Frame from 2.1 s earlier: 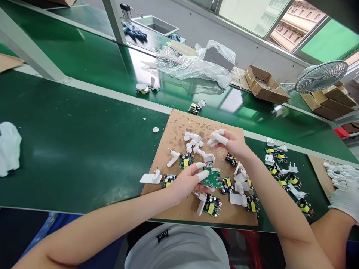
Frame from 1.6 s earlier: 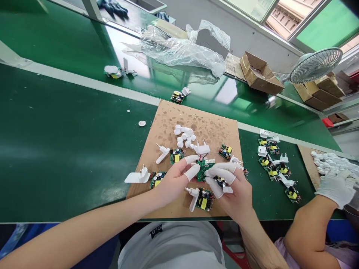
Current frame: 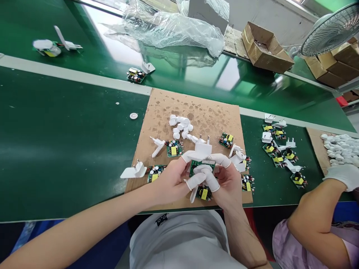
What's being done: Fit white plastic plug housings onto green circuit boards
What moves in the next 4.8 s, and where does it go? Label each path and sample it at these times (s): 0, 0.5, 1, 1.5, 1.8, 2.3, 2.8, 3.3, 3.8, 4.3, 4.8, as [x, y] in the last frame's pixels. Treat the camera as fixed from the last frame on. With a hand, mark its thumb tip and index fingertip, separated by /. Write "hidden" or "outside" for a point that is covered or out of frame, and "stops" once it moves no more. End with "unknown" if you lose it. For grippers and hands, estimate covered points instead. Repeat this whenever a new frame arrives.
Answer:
green circuit board with white plug: [202, 167] [199, 164] [198, 166] [196, 168] [198, 168] [200, 169] [199, 170] [201, 170] [199, 173] [198, 177] [202, 179]
right hand: [201, 170]/[202, 160] [199, 169]/[199, 159] [207, 167]/[201, 164] [202, 165]/[197, 156] [206, 162]/[200, 153] [192, 176]/[194, 150] [200, 182]/[197, 153] [207, 172]/[200, 156] [206, 166]/[201, 157] [199, 168]/[199, 160] [208, 173]/[196, 159]

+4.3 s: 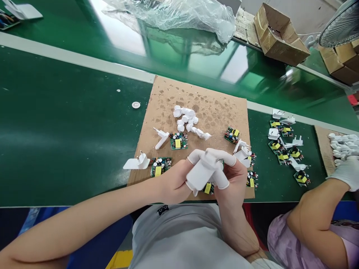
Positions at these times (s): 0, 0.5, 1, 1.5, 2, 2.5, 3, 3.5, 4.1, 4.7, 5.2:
green circuit board with white plug: [205, 172] [208, 174] [242, 215] [275, 259] [282, 228] [257, 205] [237, 202] [221, 177] [204, 165] [208, 165] [209, 165]
soft white pad: hidden hidden hidden [276, 255] [283, 227] [258, 208] [238, 202] [223, 177] [204, 166] [209, 167] [210, 165]
left hand: [206, 174]/[211, 172] [216, 169]/[210, 160] [263, 213]/[237, 177] outside/[266, 220] [301, 242]/[263, 192] [272, 215]/[254, 187] [242, 203]/[228, 174] [230, 172]/[221, 160] [215, 171]/[213, 156] [210, 165]/[214, 154] [205, 160]/[210, 154]
right hand: [206, 163]/[206, 155] [216, 168]/[203, 153] [257, 231]/[235, 197] outside/[255, 226] [295, 251]/[271, 208] [256, 199]/[249, 184] [252, 200]/[232, 185] [219, 195]/[215, 168] [210, 160]/[203, 153] [209, 160]/[205, 150] [210, 179]/[206, 151]

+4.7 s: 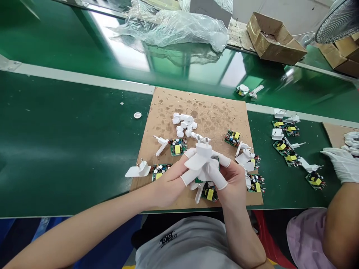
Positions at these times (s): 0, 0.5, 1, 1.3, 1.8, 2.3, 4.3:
soft white pad: [206, 170] [207, 168] [211, 172] [210, 177] [207, 177] [205, 173] hidden
left hand: [207, 168]/[212, 158] [201, 163]/[209, 157] [205, 169]/[213, 160] [209, 177]/[219, 162] [209, 176]/[219, 165] [202, 163]/[208, 160] [203, 171]/[207, 164]
right hand: [206, 164]/[203, 154] [207, 183]/[203, 154] [217, 185]/[210, 156] [213, 163]/[209, 157] [207, 166]/[208, 160] [213, 163]/[204, 156] [243, 163]/[248, 141]

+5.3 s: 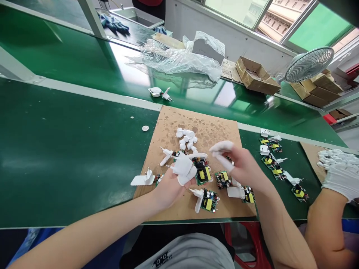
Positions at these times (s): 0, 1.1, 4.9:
green circuit board with white plug: [202, 171] [204, 179] [203, 180]
left hand: [196, 170]/[192, 168] [209, 190]/[202, 169] unknown
right hand: [217, 158]/[212, 154] [210, 192]/[213, 188] [195, 204]/[199, 183]

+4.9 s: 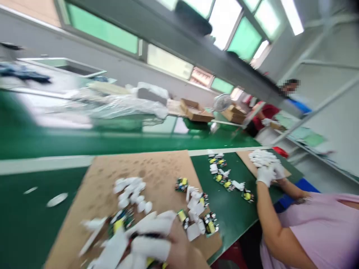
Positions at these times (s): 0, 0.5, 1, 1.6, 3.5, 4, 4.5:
green circuit board with white plug: [135, 243] [172, 148] [169, 144] stops
green circuit board with white plug: [182, 185] [182, 185] [182, 185] [178, 182] hidden hidden [147, 225]
right hand: outside/[122, 254] [167, 141]/[168, 145] [173, 159]/[168, 155] [178, 187]/[172, 178] unknown

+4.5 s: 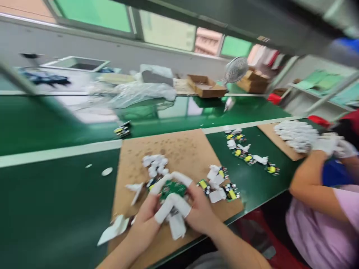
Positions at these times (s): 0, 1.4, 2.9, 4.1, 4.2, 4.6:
right hand: [170, 195]/[171, 176] [167, 202]/[170, 187] [166, 195]/[163, 189] [166, 201]/[169, 182] [166, 201]/[168, 181] [173, 199]/[171, 180]

